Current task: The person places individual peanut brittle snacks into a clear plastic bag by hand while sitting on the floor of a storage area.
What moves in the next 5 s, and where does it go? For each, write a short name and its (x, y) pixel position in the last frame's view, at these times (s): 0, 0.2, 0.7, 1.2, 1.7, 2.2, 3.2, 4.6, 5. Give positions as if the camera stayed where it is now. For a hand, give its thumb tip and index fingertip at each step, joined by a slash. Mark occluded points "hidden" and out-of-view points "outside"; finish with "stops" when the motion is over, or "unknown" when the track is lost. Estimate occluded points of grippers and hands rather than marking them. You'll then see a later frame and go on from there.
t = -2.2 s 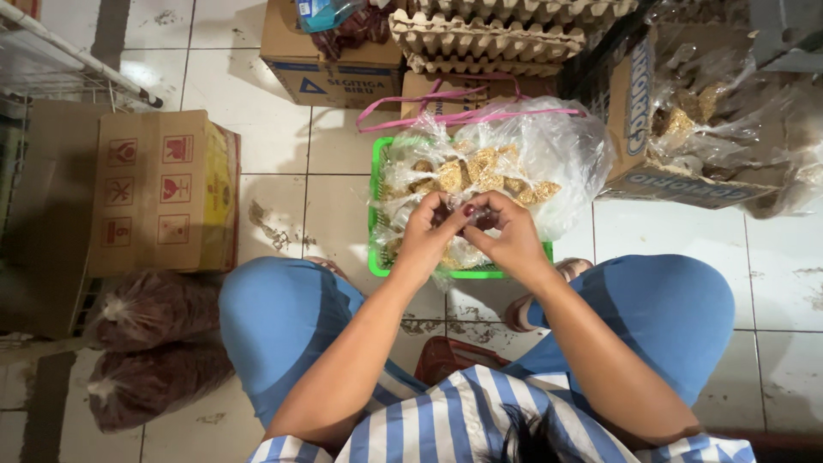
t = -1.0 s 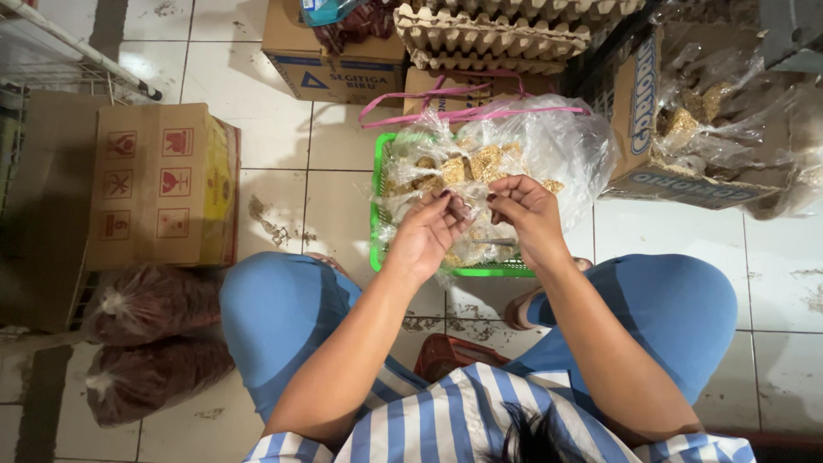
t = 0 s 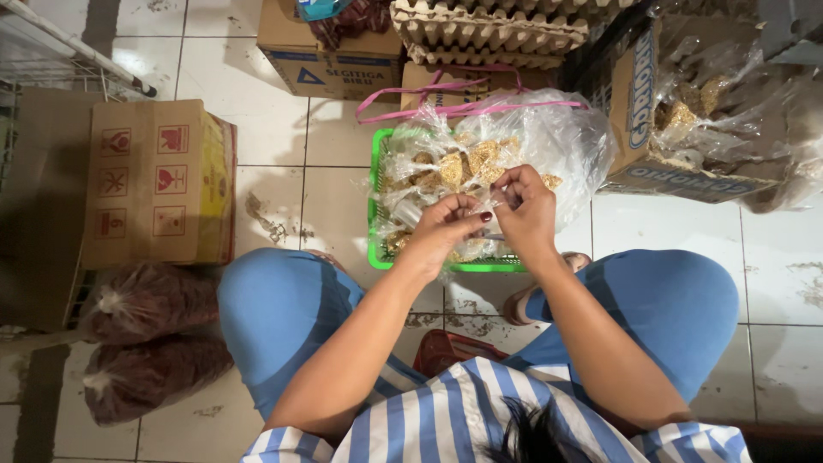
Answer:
small clear plastic snack bag: (486, 210) (463, 206) (446, 201) (448, 201) (459, 198) (454, 203) (466, 212) (471, 244) (441, 262)
metal spoon: (492, 237) (492, 237) (509, 236) (521, 235) (551, 223) (461, 212) hidden (496, 230) (496, 230)
left hand: (480, 219)/(477, 209) (450, 193)/(447, 193) (439, 181)/(437, 186) (439, 183)/(436, 186) (449, 186)/(448, 183) (447, 188)/(449, 181) (445, 193)/(451, 187) (477, 239)/(481, 246) (446, 256)/(448, 258)
right hand: (496, 194)/(500, 186) (493, 215)/(500, 202) (487, 233)/(485, 232) (554, 231)/(543, 233) (612, 220)/(597, 222) (502, 224)/(494, 213) (467, 231)/(465, 192) (557, 180)/(558, 164) (469, 281)/(468, 254)

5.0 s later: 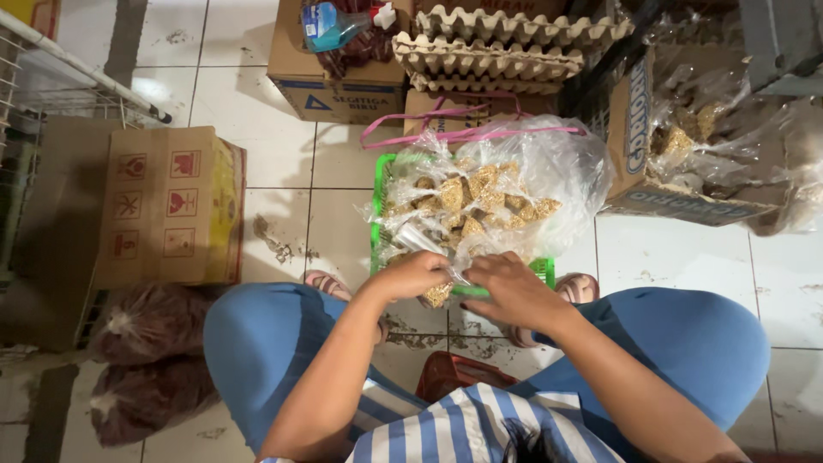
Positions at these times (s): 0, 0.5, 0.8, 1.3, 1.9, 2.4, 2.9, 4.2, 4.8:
small clear plastic snack bag: (444, 287) (463, 278) (471, 269) (467, 272) (473, 238) (513, 273) (487, 262) (475, 246) (476, 243)
left hand: (449, 280)/(450, 281) (458, 294)/(456, 281) (478, 286)/(474, 275) (471, 264)/(474, 260) (452, 236)/(456, 227) (480, 285)/(502, 274) (482, 272)/(484, 260) (475, 233)/(474, 229) (470, 246)/(474, 228)
right hand: (471, 306)/(469, 279) (493, 284)/(497, 296) (495, 258)/(503, 276) (522, 213)/(525, 230) (474, 266)/(465, 258) (495, 267)/(494, 271) (491, 253)/(485, 255) (486, 237)/(486, 228) (486, 240)/(487, 229)

